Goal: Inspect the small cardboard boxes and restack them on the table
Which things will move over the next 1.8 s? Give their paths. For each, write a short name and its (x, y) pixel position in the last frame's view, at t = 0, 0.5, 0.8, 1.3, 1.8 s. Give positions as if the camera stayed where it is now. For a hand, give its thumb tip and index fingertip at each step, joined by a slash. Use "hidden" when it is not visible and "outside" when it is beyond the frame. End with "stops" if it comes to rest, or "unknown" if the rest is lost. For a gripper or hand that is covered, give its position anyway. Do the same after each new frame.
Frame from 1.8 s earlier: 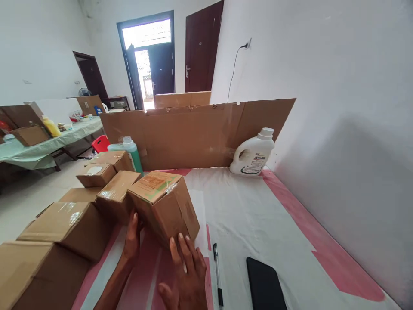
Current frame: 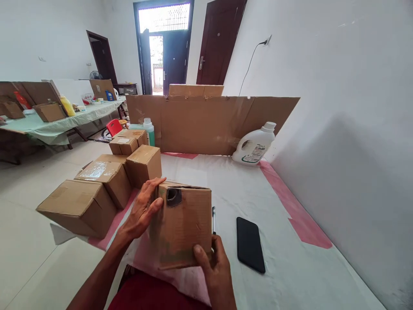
cardboard box with black corner mark: (183, 224) (181, 221) (183, 222) (186, 230) (191, 229)
black and clear pen: (214, 222) (214, 224) (218, 224) (231, 223) (259, 217)
left hand: (162, 201)/(167, 180) (172, 207)/(168, 182) (174, 210)/(168, 184) (187, 217)/(178, 188) (186, 220)/(178, 189)
right hand: (198, 241)/(200, 239) (210, 232)/(209, 236) (210, 227)/(213, 235) (202, 210)/(200, 211) (225, 198)/(220, 205)

